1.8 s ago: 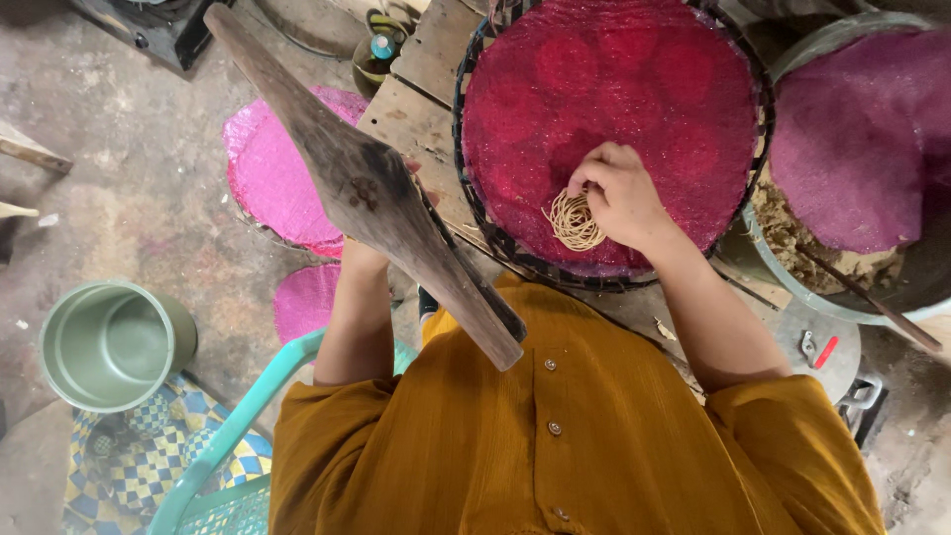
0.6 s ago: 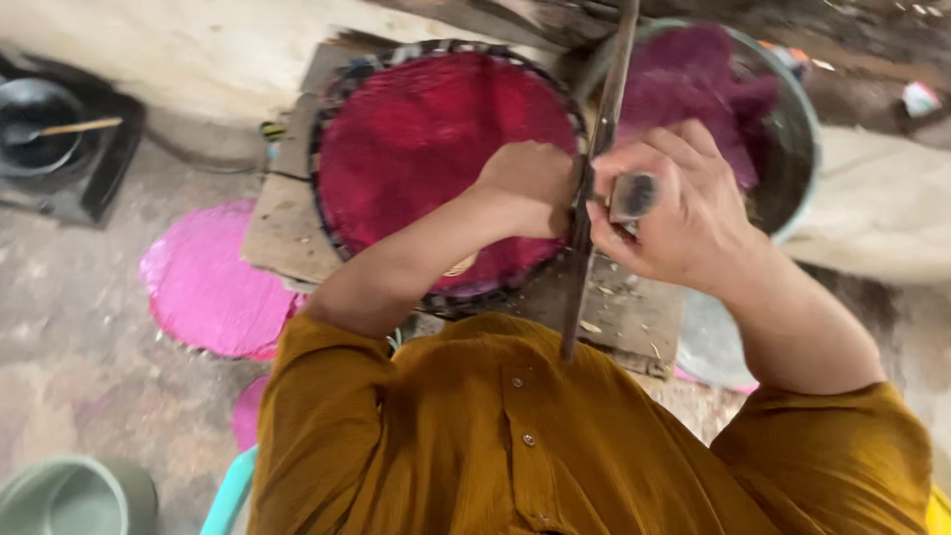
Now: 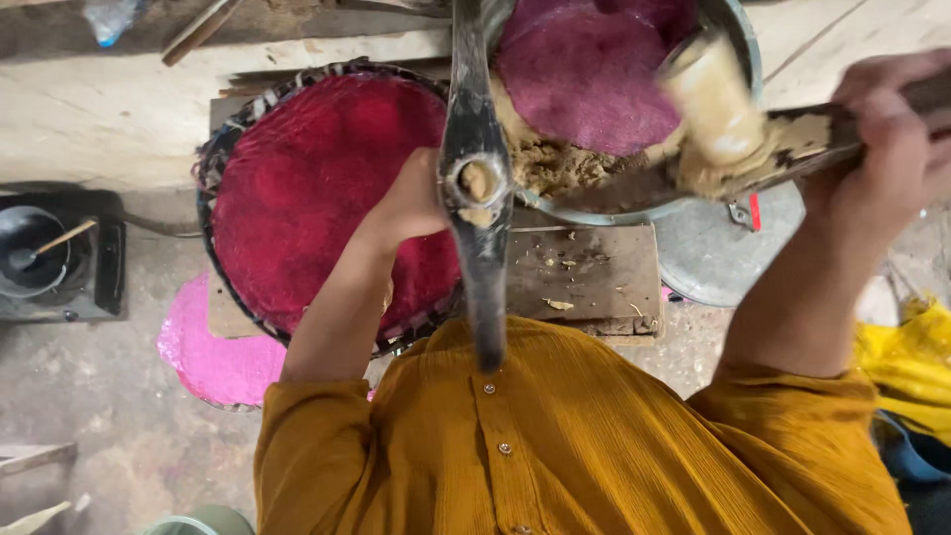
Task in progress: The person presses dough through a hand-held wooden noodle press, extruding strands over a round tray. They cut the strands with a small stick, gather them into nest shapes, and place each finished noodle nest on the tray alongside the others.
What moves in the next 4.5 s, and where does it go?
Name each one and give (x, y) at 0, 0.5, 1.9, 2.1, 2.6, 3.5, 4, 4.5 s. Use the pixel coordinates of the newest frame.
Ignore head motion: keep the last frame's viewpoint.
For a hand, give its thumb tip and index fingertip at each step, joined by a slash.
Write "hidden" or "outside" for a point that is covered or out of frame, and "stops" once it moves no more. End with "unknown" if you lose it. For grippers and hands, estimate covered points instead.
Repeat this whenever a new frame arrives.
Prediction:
dark wooden press handle with metal barrel: (475, 181) (377, 160) (434, 206) (436, 206) (454, 197) (542, 142) (559, 145) (534, 126)
light wooden press handle with plunger: (736, 149) (540, 163) (527, 196) (527, 199) (521, 223) (590, 193) (603, 186) (589, 171)
long flat wooden stick: hidden hidden (710, 182) (702, 198) (692, 178) (773, 45) (772, 19) (762, 34)
left hand: (501, 211)/(503, 180) (454, 172)/(436, 128) (463, 225)/(467, 166) (465, 226)/(470, 168) (485, 223)/(477, 179) (540, 140)/(527, 131) (554, 143)/(543, 135) (534, 126)/(521, 117)
right hand: (845, 85)/(918, 46) (639, 189)/(639, 175) (624, 200)/(622, 192) (607, 210)/(617, 207) (698, 192)/(692, 183) (670, 87)/(639, 75) (671, 75)/(657, 77) (721, 64)/(742, 27)

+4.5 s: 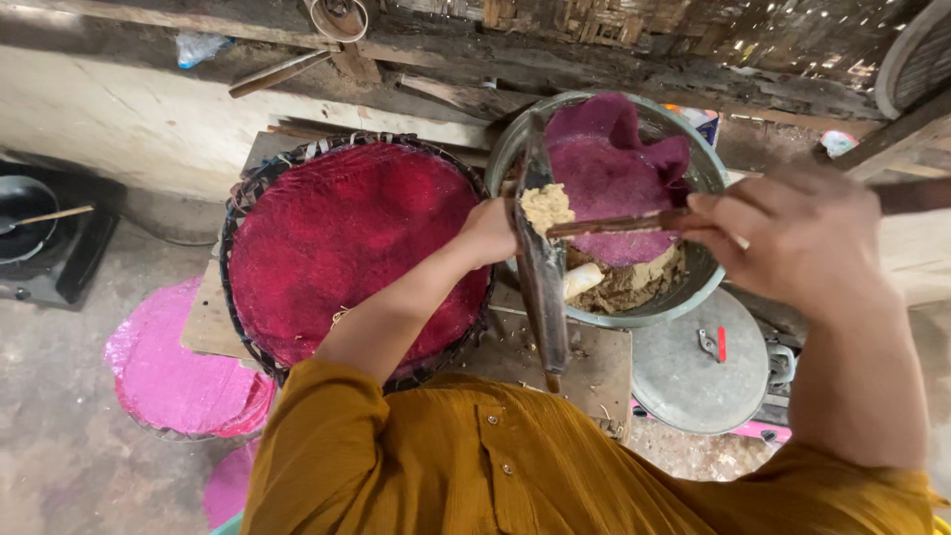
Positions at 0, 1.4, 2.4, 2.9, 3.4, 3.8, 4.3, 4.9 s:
dark wooden press handle with metal barrel: (538, 230) (560, 223) (568, 229) (401, 170) (369, 292) (369, 279) (291, 299) (314, 274)
light wooden press handle with plunger: (578, 279) (592, 325) (598, 292) (509, 267) (525, 266) (377, 270) (368, 255) (345, 240)
long flat wooden stick: (728, 213) (642, 220) (648, 257) (653, 286) (658, 315) stops
left hand: (538, 231)/(528, 220) (555, 231)/(549, 215) (550, 226)/(544, 221) (465, 210)/(470, 174) (400, 320)/(400, 258) (383, 305)/(377, 272) (246, 325)/(257, 219) (150, 155)/(195, 154)
right hand: (696, 226)/(713, 204) (653, 242)/(650, 233) (630, 252)/(645, 247) (628, 285)/(624, 254) (532, 324)/(537, 212) (397, 363)/(384, 277) (422, 363)/(376, 310) (403, 286)/(404, 279)

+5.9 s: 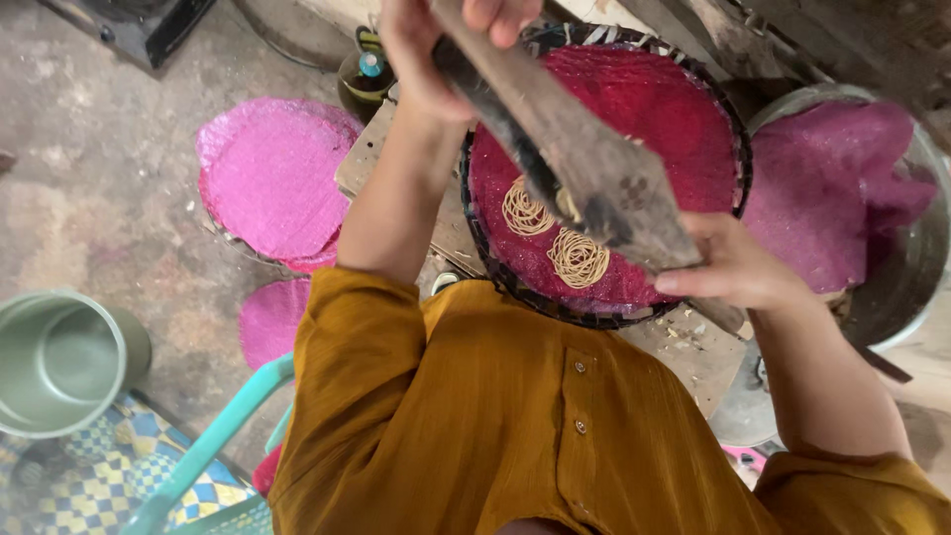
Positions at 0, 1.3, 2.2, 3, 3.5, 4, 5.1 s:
dark wooden press handle with metal barrel: (542, 178) (663, 172) (623, 150) (544, 99) (521, 82) (521, 121) (603, 125)
light wooden press handle with plunger: (612, 175) (736, 190) (698, 156) (594, 86) (578, 80) (574, 122) (654, 122)
right hand: (663, 286)/(644, 242) (735, 304)/(707, 247) (717, 277)/(671, 226) (646, 150)/(634, 171) (636, 161)/(636, 158) (627, 194)/(619, 173) (694, 178)/(684, 200)

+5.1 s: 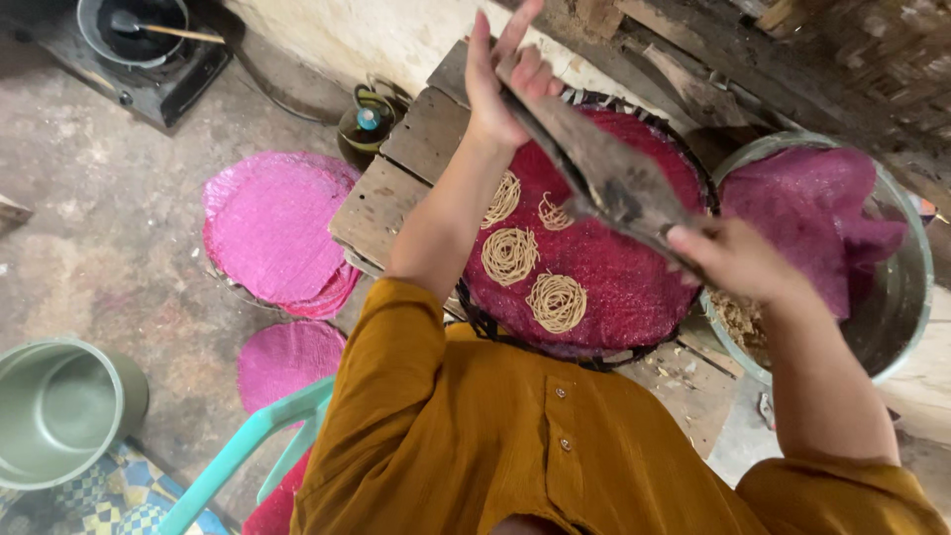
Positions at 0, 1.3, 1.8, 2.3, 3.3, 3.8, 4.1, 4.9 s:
dark wooden press handle with metal barrel: (576, 181) (564, 181) (661, 194) (828, 344) (718, 232) (675, 254) (683, 258) (673, 272)
light wooden press handle with plunger: (624, 178) (602, 190) (697, 169) (895, 351) (790, 314) (738, 320) (735, 315) (729, 318)
long flat wooden stick: (848, 392) (848, 392) (848, 392) (809, 384) (775, 376) (724, 324) (794, 350) (760, 360)
left hand: (473, 9)/(528, 9) (484, 14)/(547, 11) (645, 190)/(661, 152) (789, 320)/(807, 317) (726, 283)/(763, 247) (685, 302)/(714, 271) (698, 299)/(716, 260) (695, 271)/(701, 259)
right hand: (666, 228)/(662, 246) (636, 250)/(654, 222) (708, 239)/(682, 249) (906, 333)/(924, 331) (758, 357)/(754, 361) (714, 326)/(712, 331) (771, 349)/(778, 356) (731, 350)/(721, 348)

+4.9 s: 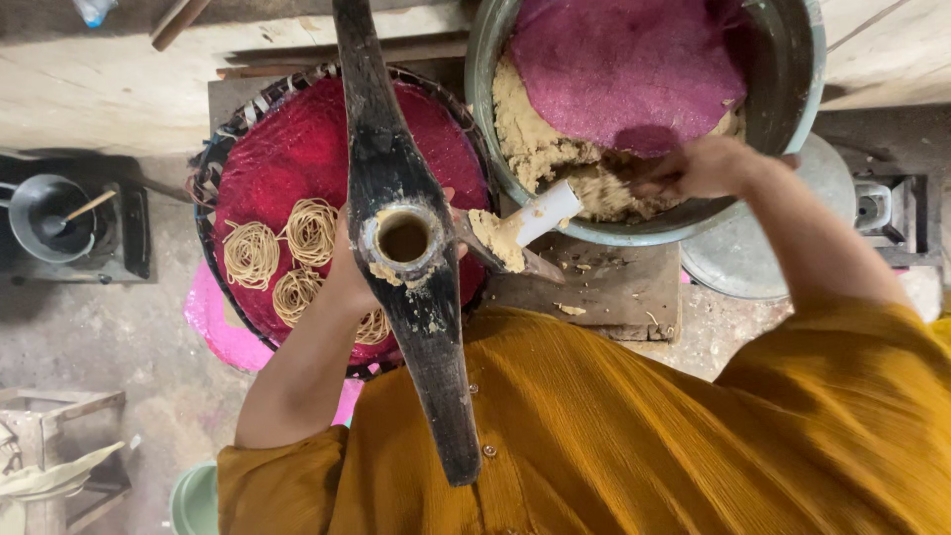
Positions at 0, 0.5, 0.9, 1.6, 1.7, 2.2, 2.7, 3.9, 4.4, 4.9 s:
dark wooden press handle with metal barrel: (403, 238) (464, 205) (576, 190) (549, 133) (564, 144) (561, 139) (586, 147) (564, 103) (595, 106) (335, 78)
light wooden press handle with plunger: (499, 239) (527, 241) (607, 220) (604, 195) (614, 197) (606, 200) (560, 232) (623, 171) (634, 189) (513, 209)
long flat wooden stick: (706, 174) (758, 164) (859, 72) (800, 103) (801, 89) (771, 116) (779, 107) (710, 89) (712, 147) hidden
left hand: (417, 226)/(438, 195) (499, 240)/(487, 195) (570, 202)/(566, 167) (546, 137)/(537, 122) (556, 143)/(547, 127) (548, 140)/(540, 131) (558, 154)/(554, 138) (551, 103)/(546, 88) (569, 113)/(560, 91) (414, 125)/(406, 83)
right hand: (653, 193)/(650, 192) (751, 195)/(739, 181) (802, 132)/(774, 104) (807, 106)/(794, 71) (794, 113)/(779, 80) (656, 143)/(649, 113) (643, 154)/(664, 138) (706, 82)/(738, 74) (674, 123)/(698, 118) (649, 192)/(661, 146)

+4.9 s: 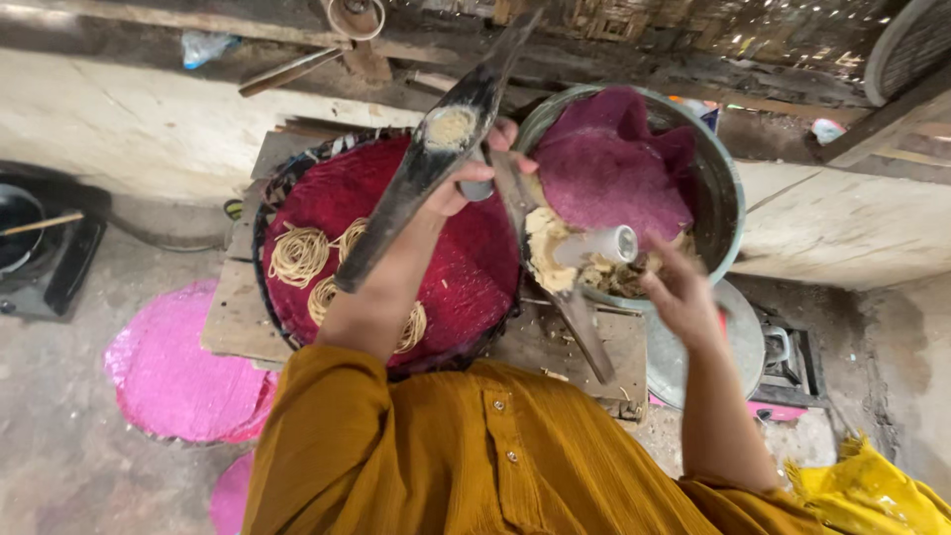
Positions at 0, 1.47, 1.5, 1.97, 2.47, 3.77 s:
dark wooden press handle with metal barrel: (449, 129) (428, 285) (431, 289) (449, 231) (447, 223) (443, 219)
light wooden press handle with plunger: (553, 247) (508, 238) (516, 236) (495, 200) (502, 210) (506, 228)
left hand: (492, 174)/(498, 143) (327, 222)/(383, 66) (335, 228)/(382, 65) (346, 110)/(403, 95) unknown
right hand: (636, 270)/(640, 244) (592, 317)/(501, 305) (604, 312)/(509, 306) (552, 259)/(513, 245) (564, 286)/(537, 268) (560, 309)/(534, 265)

